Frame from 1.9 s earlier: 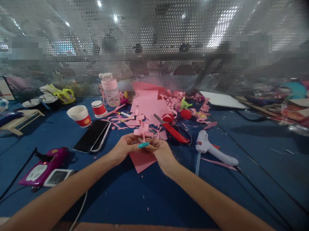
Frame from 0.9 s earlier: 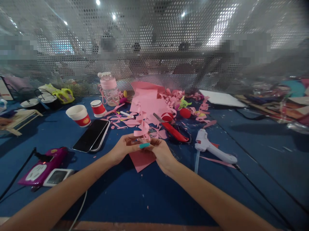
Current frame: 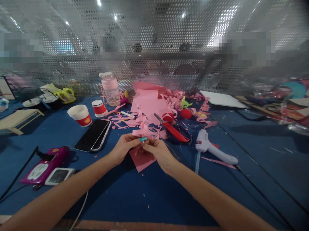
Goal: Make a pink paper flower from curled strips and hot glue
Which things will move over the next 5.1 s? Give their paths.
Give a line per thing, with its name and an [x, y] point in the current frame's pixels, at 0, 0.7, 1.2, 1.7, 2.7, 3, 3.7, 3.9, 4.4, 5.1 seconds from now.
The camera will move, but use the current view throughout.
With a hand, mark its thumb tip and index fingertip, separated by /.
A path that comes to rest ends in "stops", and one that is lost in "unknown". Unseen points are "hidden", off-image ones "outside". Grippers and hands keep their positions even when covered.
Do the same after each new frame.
pink paper flower stem with curled strips: [144, 130] [144, 128] [145, 128] [143, 129] [138, 137] stops
left hand: [143, 140]/[144, 138] [143, 143]/[145, 138] [143, 145]/[145, 139] [130, 129]/[140, 129] [135, 132]/[139, 127] [136, 133]/[139, 132] [136, 132]/[141, 134] [137, 132]/[140, 135] [135, 131]/[140, 132] [135, 130]/[137, 134]
right hand: [141, 142]/[141, 148] [141, 144]/[143, 146] [142, 143]/[144, 148] [139, 146]/[140, 150] [134, 156]/[137, 158] [135, 157]/[138, 157] [135, 156]/[135, 157] [135, 156]/[136, 157] [135, 155]/[139, 156] [135, 154]/[139, 156]

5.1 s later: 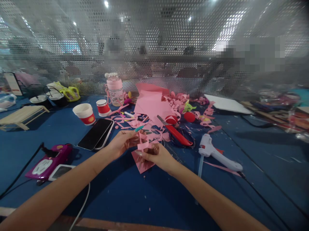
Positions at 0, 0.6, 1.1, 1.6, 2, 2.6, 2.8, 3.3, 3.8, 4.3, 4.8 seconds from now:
pink paper flower stem with curled strips: [142, 139] [142, 138] [140, 137] [140, 137] [140, 137] [136, 139] stops
left hand: [139, 131]/[141, 135] [138, 128]/[142, 124] [139, 131]/[141, 120] [139, 130]/[143, 125] [139, 129]/[143, 125] [139, 130]/[142, 125] [141, 133]/[143, 129] [141, 135]/[143, 131] [140, 132]/[140, 132] stops

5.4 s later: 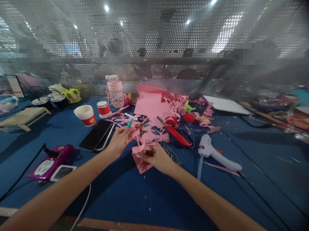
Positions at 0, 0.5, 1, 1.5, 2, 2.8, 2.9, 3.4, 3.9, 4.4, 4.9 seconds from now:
pink paper flower stem with curled strips: [138, 138] [140, 137] [141, 137] [146, 132] [146, 130] [148, 134] [149, 135] [151, 136] [150, 136] [150, 135] [112, 116]
left hand: [133, 125]/[137, 129] [140, 132]/[143, 136] [141, 132]/[143, 135] [147, 145]/[149, 139] [148, 143]/[147, 142] [149, 144]/[144, 132] [150, 147]/[146, 132] [152, 148]/[145, 134] [151, 149]/[145, 134] [151, 149]/[147, 136] [126, 123]/[120, 121]
right hand: [136, 156]/[139, 160] [137, 153]/[141, 157] [138, 153]/[142, 158] [142, 146]/[145, 149] [142, 147]/[143, 146] [148, 140]/[150, 130] [147, 141]/[151, 131] [158, 136]/[153, 133] [156, 138]/[152, 136] [155, 137]/[154, 131] [145, 157]/[144, 137]

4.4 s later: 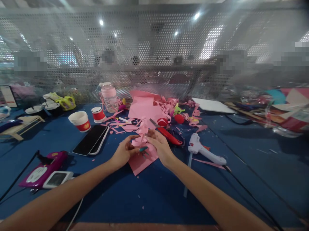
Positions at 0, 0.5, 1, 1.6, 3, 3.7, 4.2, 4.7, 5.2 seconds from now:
pink paper flower stem with curled strips: [142, 136] [105, 119] [124, 125] [122, 124] [127, 127] [127, 127] [130, 130] [129, 130] [139, 135]
small pink paper sheet: [141, 160] [141, 160] [141, 160] [138, 151] [143, 114] stops
pink paper disc: hidden hidden hidden hidden [155, 143] [151, 145] [149, 146] [150, 147] [144, 153]
left hand: [143, 148]/[139, 137] [118, 126]/[114, 124] [131, 135]/[127, 130] [130, 134]/[125, 129] [130, 137]/[127, 131] [133, 137]/[130, 133] [136, 140]/[132, 135] [136, 140]/[132, 135] [141, 147]/[137, 139]
right hand: [146, 137]/[145, 131] [137, 157]/[136, 138] [143, 148]/[141, 135] [144, 132]/[139, 129] [147, 132]/[144, 122] [150, 156]/[140, 149] [156, 144]/[150, 139] [151, 143]/[151, 139] [148, 144]/[148, 136]

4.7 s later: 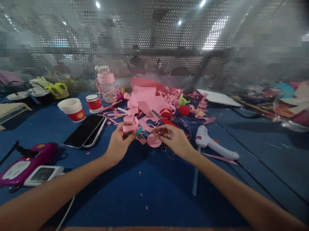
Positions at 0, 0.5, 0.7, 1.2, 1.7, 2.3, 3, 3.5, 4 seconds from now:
pink paper flower stem with curled strips: [130, 120] [142, 126] [141, 126] [139, 124] [128, 118] [134, 119] [138, 124] stops
pink paper disc: [154, 140] [147, 145] stops
white hot glue gun: [212, 144] [212, 144] [210, 142] [207, 140] [192, 121] [177, 135] [175, 136] stops
left hand: [138, 131]/[133, 125] [144, 139]/[139, 130] [143, 139]/[139, 129] [142, 136]/[136, 126] [137, 130]/[132, 123] [137, 132]/[131, 125] [139, 136]/[134, 127] stops
right hand: [156, 135]/[155, 130] [152, 137]/[152, 127] [184, 124]/[186, 116] [208, 142]/[206, 139] [187, 123]/[184, 129] [173, 140]/[175, 145] [172, 141]/[177, 149] [171, 141]/[176, 147] [169, 140]/[174, 146]

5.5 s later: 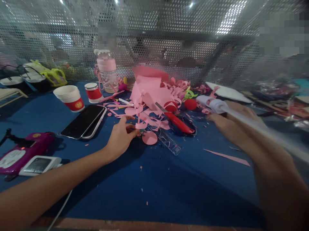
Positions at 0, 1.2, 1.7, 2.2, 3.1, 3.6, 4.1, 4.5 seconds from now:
pink paper flower stem with curled strips: [140, 117] [152, 122] [163, 119] [159, 122] [160, 120] [159, 120] [157, 123] [156, 123]
white hot glue gun: [215, 106] [214, 133] stops
left hand: [140, 129]/[136, 120] [150, 141]/[145, 124] [150, 149]/[141, 118] [150, 152]/[144, 124] [152, 151]/[143, 120] [150, 151]/[142, 122] [151, 153]/[145, 120] [148, 144]/[142, 119]
right hand: [210, 114]/[210, 113] [152, 120]/[152, 118] [162, 117]/[163, 112] [156, 122]/[154, 118] [157, 121]/[155, 118] [157, 122]/[155, 119] [154, 124]/[153, 121] [154, 124]/[153, 122]

